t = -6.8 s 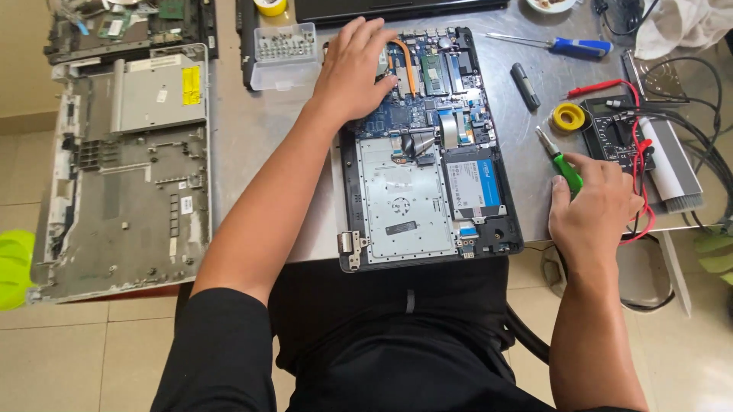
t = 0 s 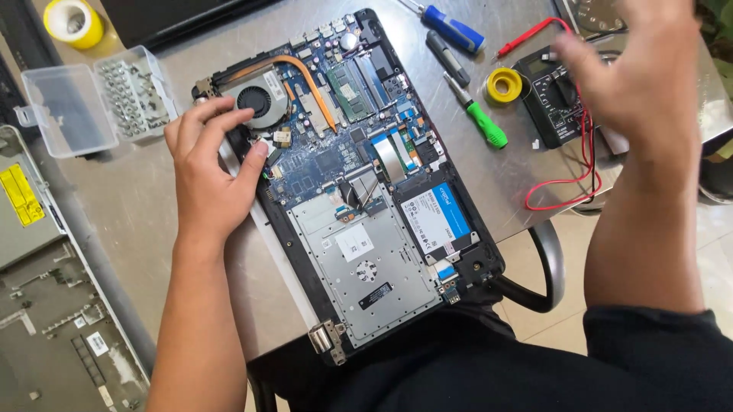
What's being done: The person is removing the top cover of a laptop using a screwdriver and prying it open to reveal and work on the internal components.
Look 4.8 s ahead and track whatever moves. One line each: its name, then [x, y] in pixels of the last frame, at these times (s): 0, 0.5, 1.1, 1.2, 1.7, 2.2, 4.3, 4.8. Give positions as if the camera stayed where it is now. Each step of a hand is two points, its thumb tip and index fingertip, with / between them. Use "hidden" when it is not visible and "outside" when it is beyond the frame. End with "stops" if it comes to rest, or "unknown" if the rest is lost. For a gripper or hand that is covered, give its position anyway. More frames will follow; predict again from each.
open laptop with exposed motherboard: [349, 183] [349, 183] [349, 183] [349, 183] [349, 183] [349, 183] [349, 183] [356, 160]
black multimeter with red leads: [555, 97] [572, 78] [596, 70] [575, 83] stops
green-handled screwdriver: [479, 116] [479, 116] [479, 116] [479, 116] [489, 99] hidden hidden hidden
blue-handled screwdriver: [441, 22] [441, 22] [441, 22] [441, 22] [441, 22] [429, 23] [492, 44] [492, 44]
dark gray pen-shaped tool: [448, 58] [448, 58] [448, 58] [448, 58] [448, 58] [435, 42] hidden hidden
right hand: [559, 43]/outside [550, 105]/[578, 54] [562, 95]/[602, 36] [514, 109]/[536, 52] [479, 106]/[494, 91] [415, 52]/[447, 13] [478, 195]/[473, 156] [487, 259]/[511, 251]

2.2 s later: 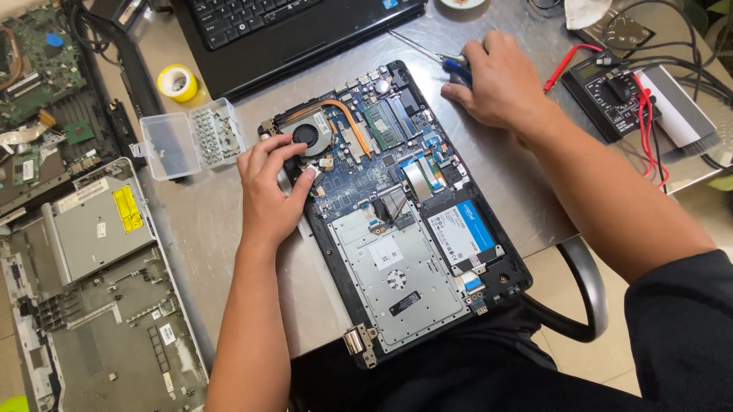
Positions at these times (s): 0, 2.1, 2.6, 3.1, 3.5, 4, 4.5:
open laptop with exposed motherboard: [389, 209] [389, 209] [390, 182] [386, 184] [404, 195] [422, 199] [459, 242]
blue-handled screwdriver: [451, 65] [506, 77] [506, 77] [506, 77] [506, 77] [506, 77] hidden
dark gray pen-shaped tool: [457, 80] hidden hidden hidden [553, 162] [553, 162] hidden
right hand: [441, 90]/[467, 57] [503, 210]/[496, 174] [518, 275]/[542, 267] [517, 257]/[502, 258] [497, 282]/[513, 254] [525, 267]/[541, 242] [610, 210]/[570, 183]

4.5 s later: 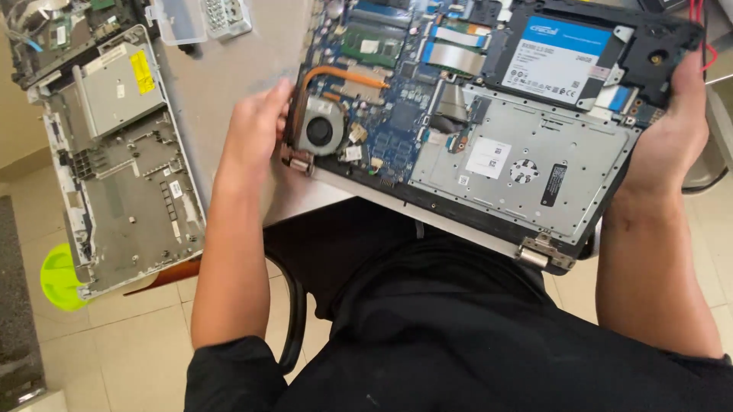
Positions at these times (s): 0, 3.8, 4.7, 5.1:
open laptop with exposed motherboard: [481, 114] [380, 115] stops
left hand: [298, 88]/[307, 87] [278, 212]/[241, 176] [245, 216]/[225, 190] [252, 218]/[211, 185]
right hand: [689, 65]/[642, 40] [455, 64]/[471, 36] [299, 209]/[293, 194] [304, 202]/[301, 190]

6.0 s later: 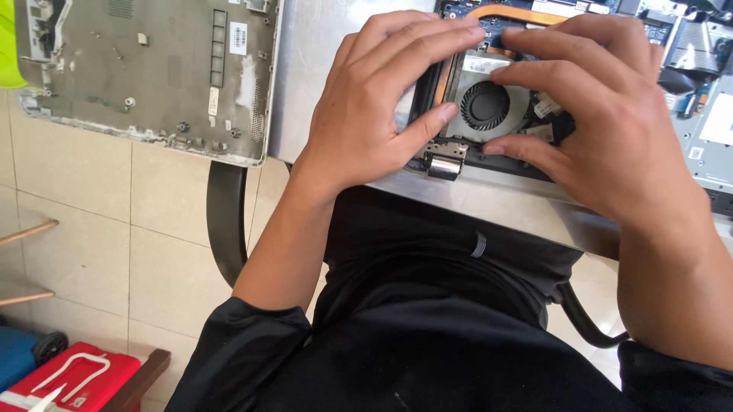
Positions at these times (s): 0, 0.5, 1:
left hand: [456, 107]/[477, 35] [453, 105]/[471, 34] [476, 124]/[484, 39]
right hand: [481, 148]/[498, 73] [488, 139]/[543, 39] [491, 139]/[531, 33]

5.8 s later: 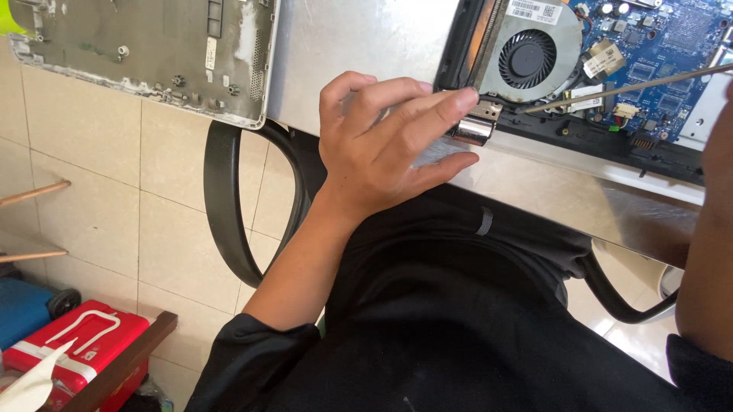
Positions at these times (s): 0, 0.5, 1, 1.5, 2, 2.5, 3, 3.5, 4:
blue-handled screwdriver: hidden [697, 71] [702, 60] [676, 71] [688, 70] [680, 79] [671, 120] [670, 127] [679, 135]
left hand: [480, 149]/[465, 98] [483, 113]/[503, 109] [482, 136]/[474, 95] [484, 139]/[456, 79] [482, 138]/[459, 92] [480, 133]/[481, 105] [493, 140]/[483, 105] [494, 137]/[485, 104] [484, 141]/[447, 96]

